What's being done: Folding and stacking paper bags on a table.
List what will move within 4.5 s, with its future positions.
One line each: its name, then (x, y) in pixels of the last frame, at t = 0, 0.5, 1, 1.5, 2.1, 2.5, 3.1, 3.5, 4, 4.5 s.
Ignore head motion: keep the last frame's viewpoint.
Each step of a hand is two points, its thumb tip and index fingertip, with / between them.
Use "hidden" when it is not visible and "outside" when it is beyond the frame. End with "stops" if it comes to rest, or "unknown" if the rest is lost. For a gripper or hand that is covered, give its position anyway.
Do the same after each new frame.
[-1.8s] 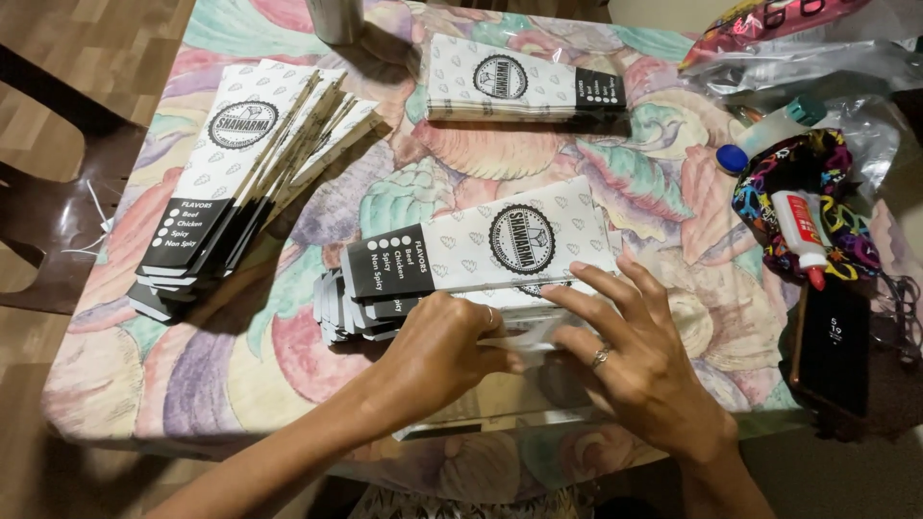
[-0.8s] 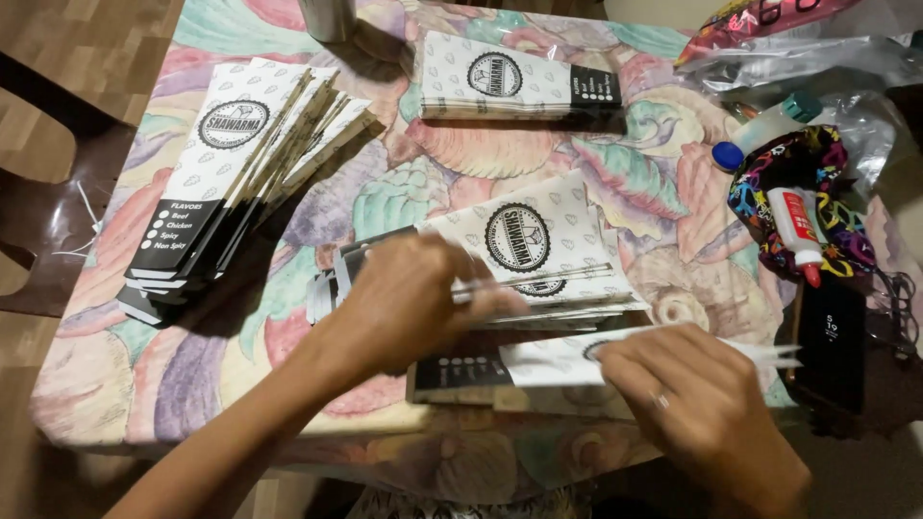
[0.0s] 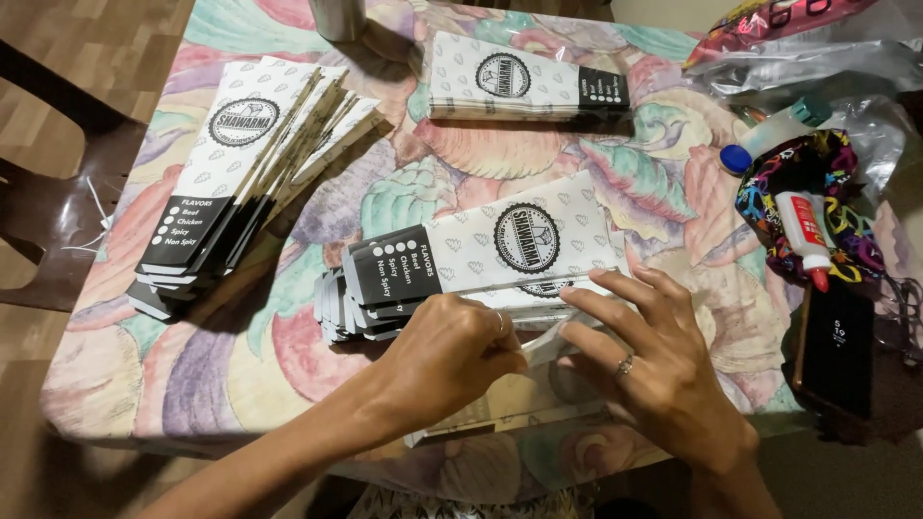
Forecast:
bunch of nested shawarma paper bags: (545, 378) (584, 408) (587, 381) (545, 369) (551, 362) (548, 372) (638, 440) (571, 283) (477, 283) (490, 275)
shawarma paper bag: hidden (540, 213) (500, 256) (500, 266) (500, 266) (500, 266) hidden hidden hidden hidden
shawarma paper bag: hidden hidden hidden hidden hidden hidden (513, 195) (488, 242) hidden hidden
left hand: (522, 358)/(510, 364) (467, 171)/(462, 181) (487, 292)/(443, 270) (520, 338)/(513, 353) (530, 361)/(503, 371) (538, 381)/(524, 378) (469, 158)/(459, 183) (456, 270)/(464, 287) (293, 212)/(265, 254) (255, 162)/(231, 167)
right hand: (559, 357)/(563, 331) (642, 464)/(637, 448) (635, 420)/(626, 394) (575, 349)/(560, 326) (582, 334)/(580, 326) (572, 364)/(569, 344) outside/(673, 466) (656, 265)/(672, 244) (485, 327)/(464, 248) (459, 316)/(435, 247)

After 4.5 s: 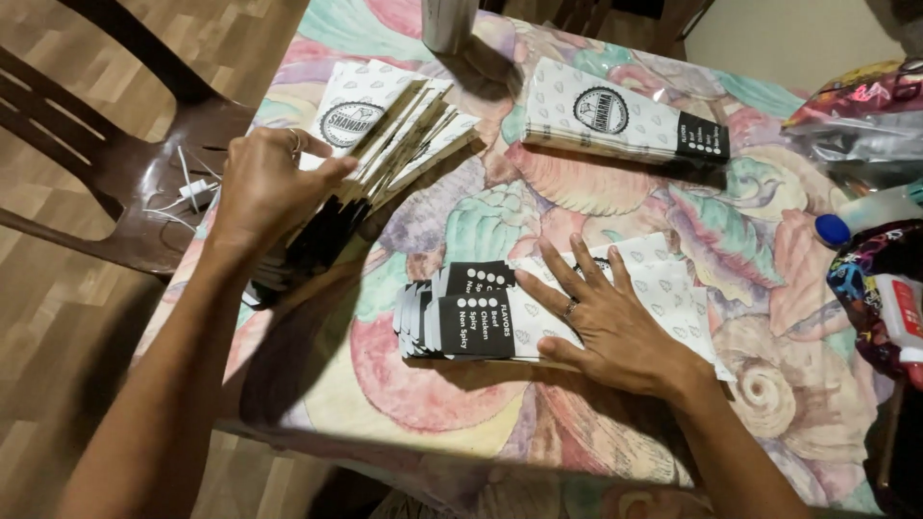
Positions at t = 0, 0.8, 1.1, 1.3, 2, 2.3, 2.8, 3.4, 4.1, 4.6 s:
bunch of nested shawarma paper bags: (335, 159) (587, 413) (608, 430) (607, 424) (682, 509) (682, 503) (625, 429) (629, 439) (700, 482) (620, 421)
shawarma paper bag: hidden hidden hidden hidden (628, 294) (593, 290) (607, 318) (607, 318) hidden hidden
left hand: (356, 162)/(331, 163) (574, 348)/(535, 370) (590, 389)/(577, 377) (595, 390)/(581, 376) (610, 239)/(598, 240) (572, 308)/(561, 289) (554, 385)/(551, 413) (608, 401)/(591, 410) (594, 327)/(526, 310) (554, 370)/(560, 398)
right hand: (534, 346)/(514, 271) (657, 440)/(700, 396) (640, 419)/(659, 380) (625, 409)/(650, 360) outside (756, 517)/(737, 508) (662, 394)/(646, 389) (653, 432)/(673, 426) (760, 518)/(743, 505) (649, 398)/(635, 373)

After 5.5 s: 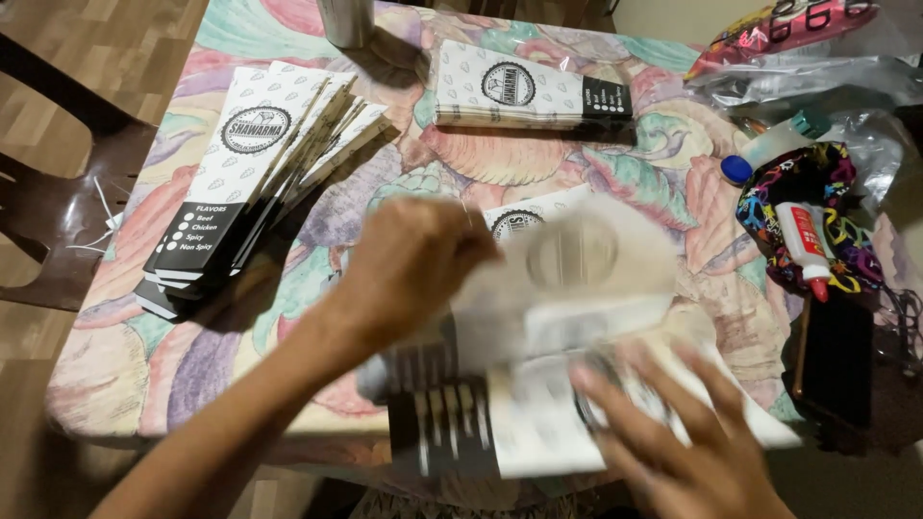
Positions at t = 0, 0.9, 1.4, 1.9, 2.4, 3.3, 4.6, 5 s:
bunch of nested shawarma paper bags: (555, 418) (549, 381) (544, 392) (599, 452) (555, 385) (549, 395) (538, 390) (536, 392)
shawarma paper bag: (534, 281) (489, 252) (489, 252) hidden hidden hidden hidden hidden
shawarma paper bag: hidden hidden hidden (525, 234) (492, 263) (492, 263) hidden hidden
left hand: (496, 239)/(490, 262) (488, 360)/(479, 382) (524, 385)/(508, 379) (486, 179)/(473, 204) (551, 362)/(519, 358) (533, 385)/(518, 379) (517, 362)/(513, 372) (521, 372)/(510, 376)
right hand: (607, 456)/(607, 443) (572, 340)/(578, 362) (555, 377)/(560, 346) (664, 508)/(650, 470) (600, 360)/(591, 366) (578, 372)/(581, 361) (579, 359)/(559, 332) (551, 373)/(556, 347)

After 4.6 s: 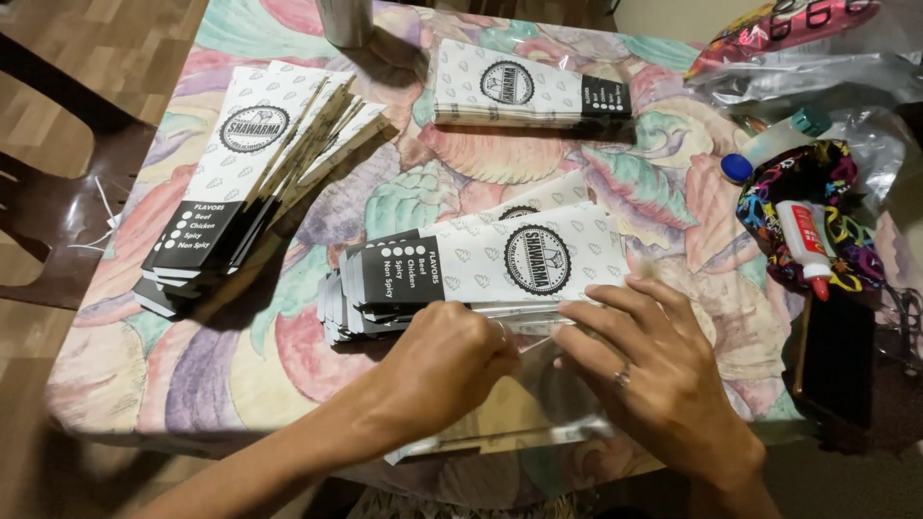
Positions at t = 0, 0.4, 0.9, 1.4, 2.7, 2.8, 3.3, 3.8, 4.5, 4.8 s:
bunch of nested shawarma paper bags: (537, 389) (534, 391) (549, 391) (600, 401) (549, 403) (575, 436) (569, 380) (530, 379) (544, 385) (604, 461)
shawarma paper bag: hidden hidden (534, 310) (498, 257) (500, 257) hidden hidden hidden hidden hidden
shawarma paper bag: hidden hidden hidden hidden (518, 310) (528, 258) (497, 252) (487, 250) (487, 250) hidden
shawarma paper bag: hidden hidden hidden hidden hidden hidden hidden hidden (543, 309) (526, 212)
left hand: (516, 361)/(512, 371) (520, 371)/(508, 376) (501, 301)/(497, 316) (486, 280)/(474, 268) (473, 251)/(475, 273) (467, 188)/(460, 220) (516, 305)/(478, 275) (505, 357)/(502, 364) (486, 305)/(495, 312) (479, 172)/(460, 184)
right hand: (577, 358)/(558, 331) (549, 372)/(555, 346) (587, 416)/(600, 401) (649, 416)/(627, 411) (600, 421)/(614, 409) (638, 462)/(634, 454) (621, 388)/(609, 377) (554, 358)/(556, 333) (584, 411)/(603, 396) (678, 493)/(648, 446)

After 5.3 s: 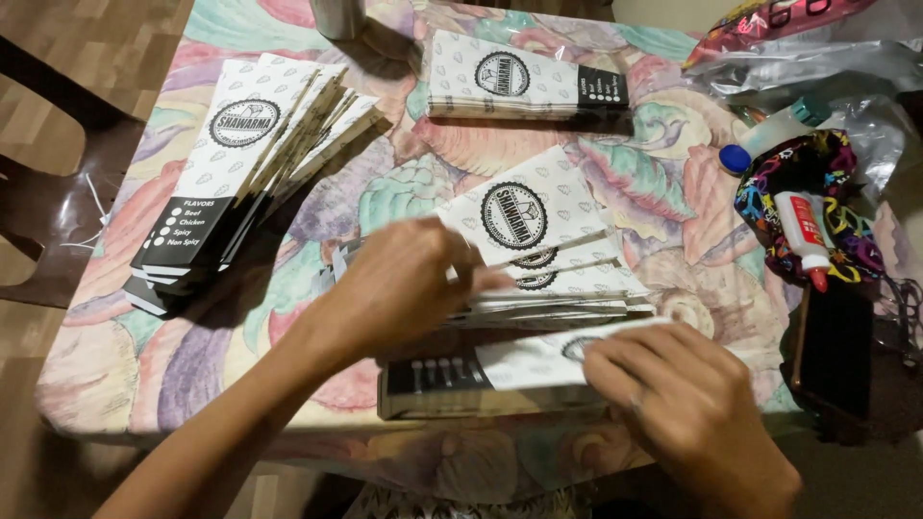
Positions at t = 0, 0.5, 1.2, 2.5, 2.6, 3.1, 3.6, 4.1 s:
bunch of nested shawarma paper bags: (541, 372) (530, 368) (537, 378) (540, 367) (539, 373) (542, 378) (638, 428) (556, 376)
shawarma paper bag: hidden hidden hidden hidden hidden hidden (502, 198) (480, 242)
left hand: (514, 276)/(441, 313) (507, 339)/(497, 351) (532, 372)/(514, 366) (501, 338)/(485, 372) (516, 347)/(515, 361) (531, 368)/(518, 360) (471, 206)/(468, 223) (555, 373)/(483, 373)
right hand: (591, 374)/(585, 360) (554, 354)/(562, 329) (564, 349)/(574, 340) (563, 332)/(567, 326) (560, 337)/(553, 311) (572, 342)/(566, 324) (724, 483)/(675, 423) (585, 354)/(589, 336)

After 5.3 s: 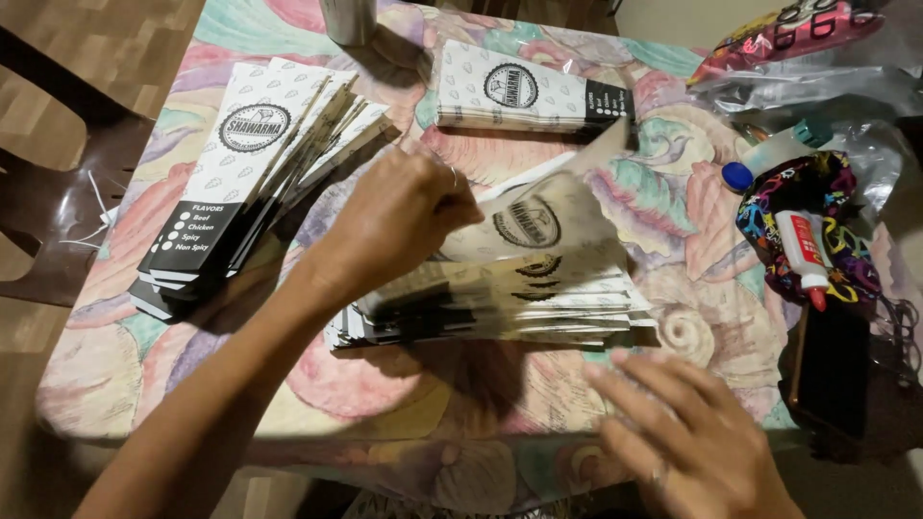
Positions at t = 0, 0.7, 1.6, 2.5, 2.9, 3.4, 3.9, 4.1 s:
bunch of nested shawarma paper bags: hidden (569, 360) (491, 280) hidden hidden hidden hidden hidden
shawarma paper bag: (498, 231) (473, 211) hidden hidden hidden hidden hidden hidden
left hand: (476, 204)/(464, 219) (447, 186)/(444, 181) (480, 377)/(448, 344) (453, 340)/(461, 222) (457, 352)/(462, 215) (514, 342)/(495, 232) (499, 352)/(485, 256) (406, 253)/(402, 187)
right hand: (619, 450)/(609, 425) (634, 446)/(621, 419) (492, 349)/(509, 321) (546, 345)/(498, 233) (538, 356)/(495, 230) (496, 325)/(502, 224) (557, 348)/(564, 259) (558, 348)/(566, 259)

